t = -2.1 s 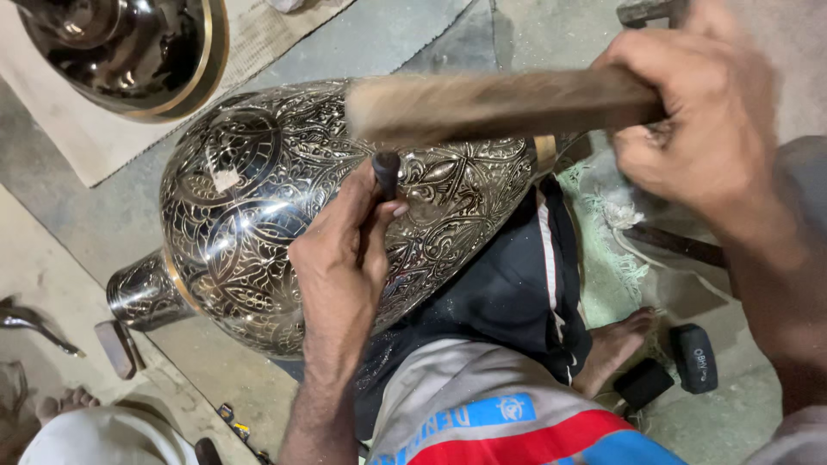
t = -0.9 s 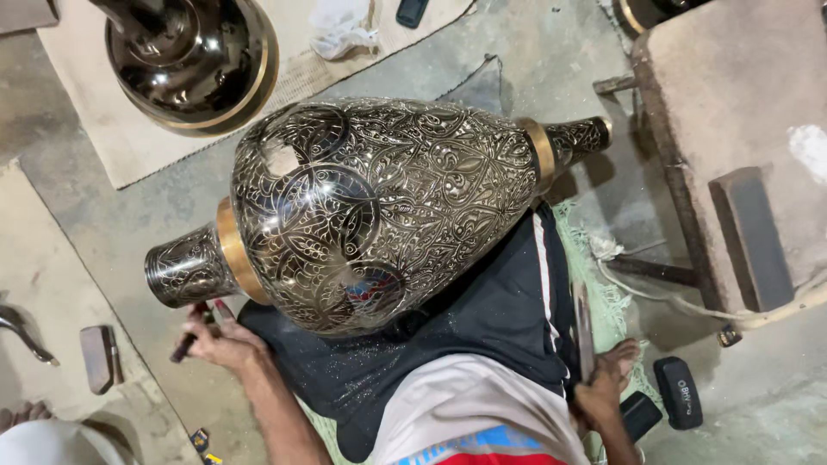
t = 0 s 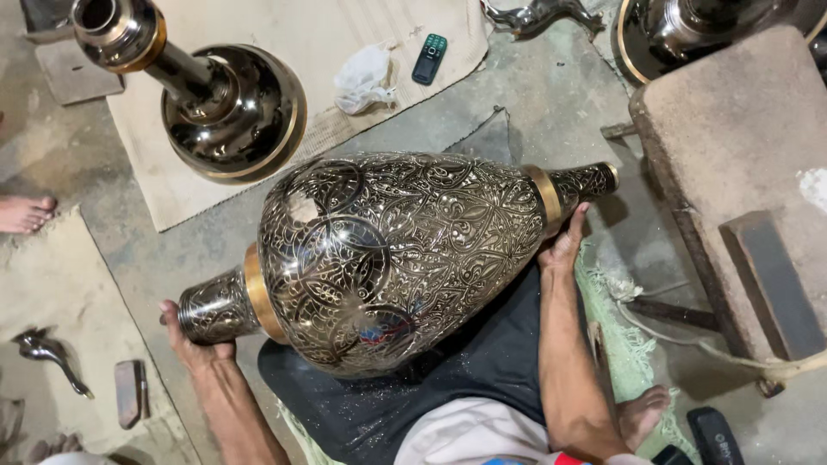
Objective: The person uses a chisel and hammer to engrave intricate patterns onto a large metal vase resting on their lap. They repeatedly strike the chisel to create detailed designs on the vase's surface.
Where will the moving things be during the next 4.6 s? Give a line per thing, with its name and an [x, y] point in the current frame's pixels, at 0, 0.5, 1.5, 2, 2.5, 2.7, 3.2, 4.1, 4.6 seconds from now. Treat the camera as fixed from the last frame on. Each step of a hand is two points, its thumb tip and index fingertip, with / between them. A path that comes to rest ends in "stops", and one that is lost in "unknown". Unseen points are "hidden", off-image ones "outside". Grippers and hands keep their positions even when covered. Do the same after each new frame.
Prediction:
large engraved metal vase: [394, 252] [388, 252] [400, 236] stops
dark metal chisel: [172, 326] [179, 305] [248, 363] [210, 339] [414, 289] [426, 290] [420, 296] hidden hidden
flat wooden mallet stick: [598, 351] hidden hidden [578, 365] [643, 384] [597, 345] [525, 292] [466, 302] [474, 294]
left hand: [159, 310]/[190, 294] [159, 302]/[181, 305] [272, 338]/[244, 338] [228, 351]/[212, 331] [424, 303]/[417, 277] [433, 298]/[434, 278] [427, 293]/[426, 280] [399, 304]/[393, 286] [401, 291]/[396, 279]
right hand: [599, 192]/[573, 171] [589, 192]/[562, 171] [604, 217]/[587, 197] [571, 382]/[584, 385] [576, 391]/[577, 374] [540, 373]/[553, 364] [547, 330]/[556, 304] [542, 313]/[532, 302] [537, 318]/[540, 286]

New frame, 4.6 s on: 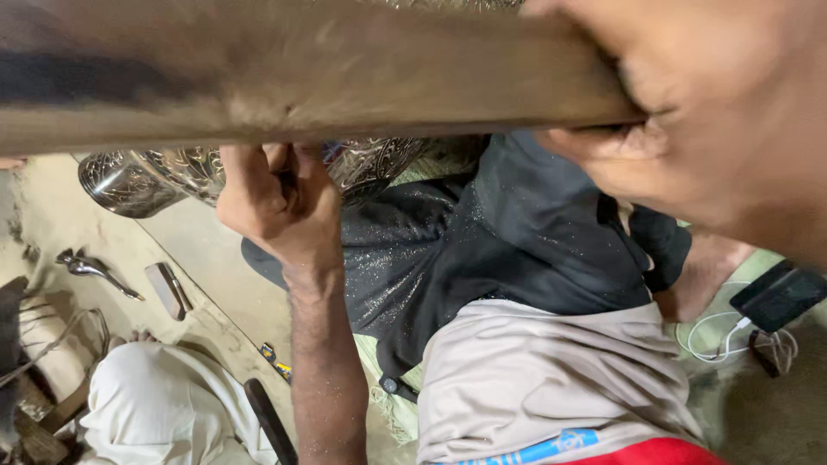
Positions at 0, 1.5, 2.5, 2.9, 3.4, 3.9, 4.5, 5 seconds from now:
dark metal chisel: hidden [264, 124] [272, 143] [275, 151] hidden hidden hidden hidden
flat wooden mallet stick: [323, 75] [392, 34] [336, 87] [457, 39] [296, 214] [348, 167] [294, 180] [307, 162]
left hand: [297, 132]/[261, 109] [297, 121]/[250, 110] [294, 129]/[279, 112] [308, 130]/[250, 130] [334, 145]/[258, 137] [333, 165]/[259, 142] [302, 168]/[267, 136] [324, 154]/[295, 152]
right hand: [544, 118]/[534, 28] [577, 69]/[606, 31] [576, 99]/[613, 52] [565, 112]/[620, 63] [511, 152]/[488, 96] [479, 96]/[522, 75] [492, 87]/[520, 83] [582, 159]/[546, 79]

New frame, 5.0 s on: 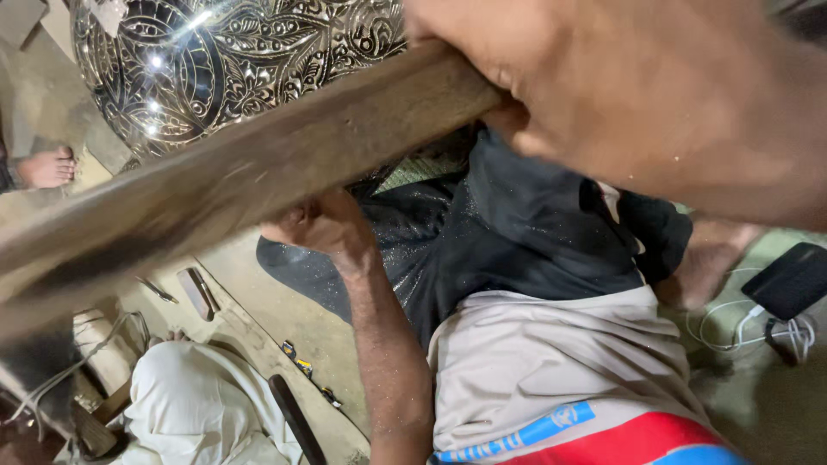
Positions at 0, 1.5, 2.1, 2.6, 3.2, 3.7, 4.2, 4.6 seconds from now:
dark metal chisel: hidden [260, 118] hidden hidden hidden hidden hidden [312, 70]
flat wooden mallet stick: [258, 174] [422, 22] [358, 55] [347, 36] [331, 36] [354, 22] outside outside
left hand: [303, 166]/[274, 167] [287, 105]/[238, 94] [281, 121]/[241, 115] [280, 104]/[238, 88] [293, 94]/[275, 71] [306, 74]/[287, 55] [315, 93]/[287, 60] [313, 105]/[280, 44]
right hand: [526, 141]/[471, 69] [555, 66]/[580, 9] [568, 35]/[592, 0] [585, 29]/[629, 16] [586, 26]/[618, 17] [557, 31]/[601, 24] [544, 14]/outside [536, 24]/[548, 13]

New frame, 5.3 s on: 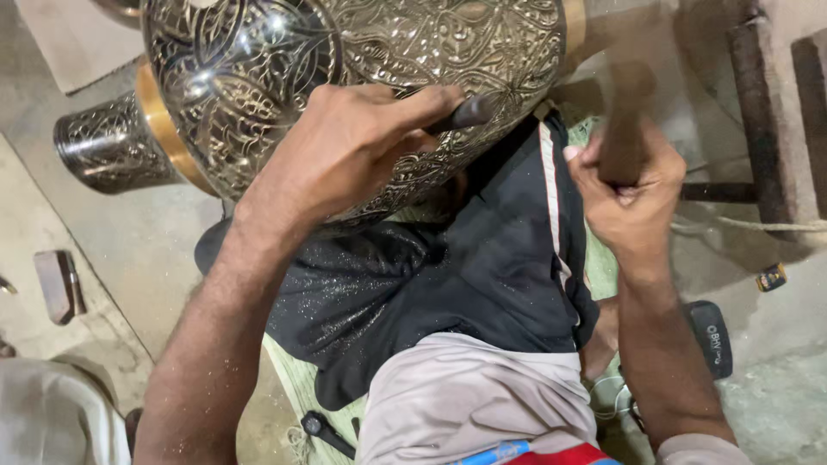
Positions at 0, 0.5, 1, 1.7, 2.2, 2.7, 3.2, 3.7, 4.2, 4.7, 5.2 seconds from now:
dark metal chisel: [455, 118] [452, 117] [448, 124] [445, 79] [444, 97] [422, 62] [431, 73] [436, 83] [433, 98] [448, 97] [463, 102]
flat wooden mallet stick: [624, 116] [551, 116] [702, 122] [526, 130] [607, 133] [531, 122] [535, 92] [628, 94] [503, 78] [622, 92] [525, 81]
left hand: [432, 140]/[446, 96] [428, 137]/[454, 95] [424, 141]/[455, 99] [434, 112]/[445, 62] [408, 109]/[443, 73] [414, 82]/[423, 32] [407, 100]/[429, 49] [408, 97]/[439, 55] [418, 108]/[439, 65] [422, 119]/[442, 75] [424, 121]/[456, 75]
right hand: [576, 146]/[592, 146] [593, 153]/[603, 153] [577, 167]/[599, 164] [530, 214]/[557, 170] [564, 181]/[593, 155] [557, 199]/[578, 160] [581, 150]/[594, 121] [579, 126]/[597, 115] [570, 138]/[584, 108] [570, 129]/[590, 117] [582, 130]/[593, 125]

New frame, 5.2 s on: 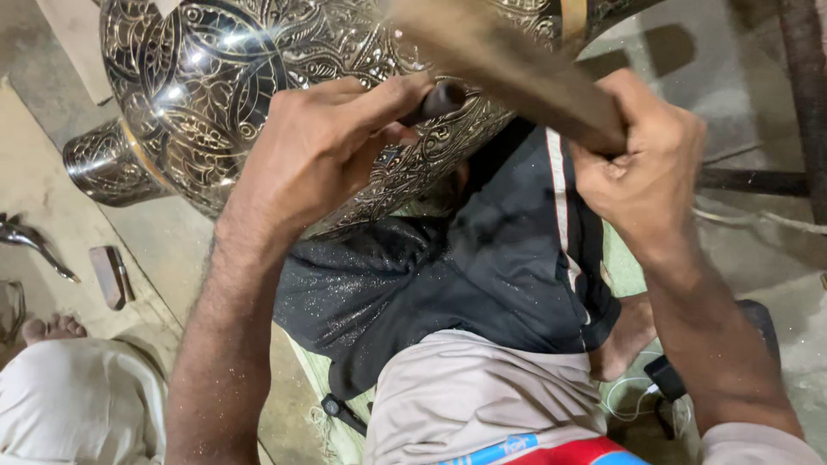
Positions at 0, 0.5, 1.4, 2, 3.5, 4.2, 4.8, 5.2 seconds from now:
dark metal chisel: [433, 103] [433, 113] [464, 99] [460, 104] [469, 126] [472, 133] [479, 148] [481, 152]
flat wooden mallet stick: [510, 71] [644, 84] [528, 94] [623, 105] [727, 123] [584, 122] [711, 142] [628, 147]
left hand: [396, 125]/[420, 76] [413, 142]/[419, 101] [429, 126]/[455, 84] [417, 122]/[445, 79] [428, 136]/[465, 105] [443, 156]/[464, 124] [443, 159]/[466, 138] [440, 160]/[470, 143]
right hand: [576, 122]/[587, 116] [566, 128]/[577, 132] [538, 182]/[567, 146] [577, 161]/[594, 162] [573, 167]/[601, 164] [555, 181]/[563, 187] [558, 180]/[580, 180] [574, 180]/[589, 188]

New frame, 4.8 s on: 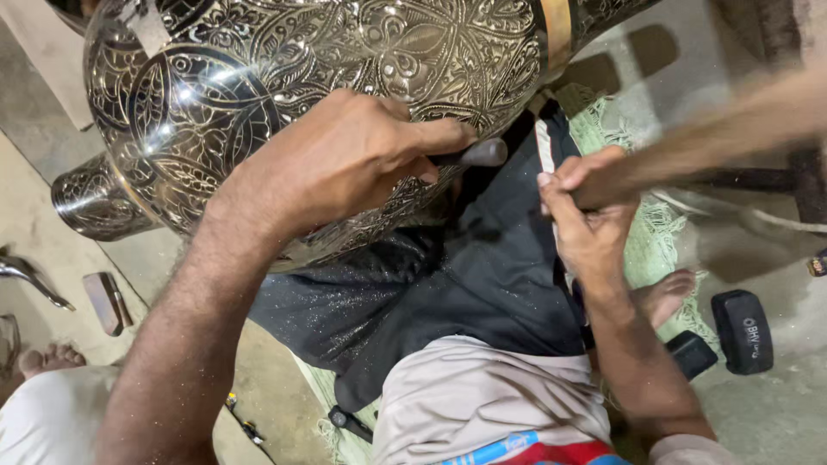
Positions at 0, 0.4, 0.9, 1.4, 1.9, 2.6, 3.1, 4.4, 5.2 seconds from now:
dark metal chisel: [468, 155] [470, 159] [435, 127] [221, 77] [374, 116] [354, 139] [367, 132] [45, 105] [317, 138]
flat wooden mallet stick: [698, 139] [617, 146] [552, 155] [644, 180] [503, 105] [423, 87] [429, 86] [604, 115] [469, 115]
left hand: [433, 167]/[455, 146] [430, 168]/[459, 151] [411, 136]/[449, 124] [270, 98]/[242, 65] [377, 137]/[362, 86] [359, 142]/[355, 114] [361, 145]/[360, 99] [134, 129]/[71, 95] [331, 147]/[304, 103]
right hand: [549, 182]/[571, 181] [565, 180]/[580, 188] [575, 185]/[576, 178] [530, 209]/[551, 196] [543, 189]/[559, 118] [597, 137]/[563, 58] [609, 122]/[574, 48] [547, 203]/[572, 174] [543, 171]/[554, 139]

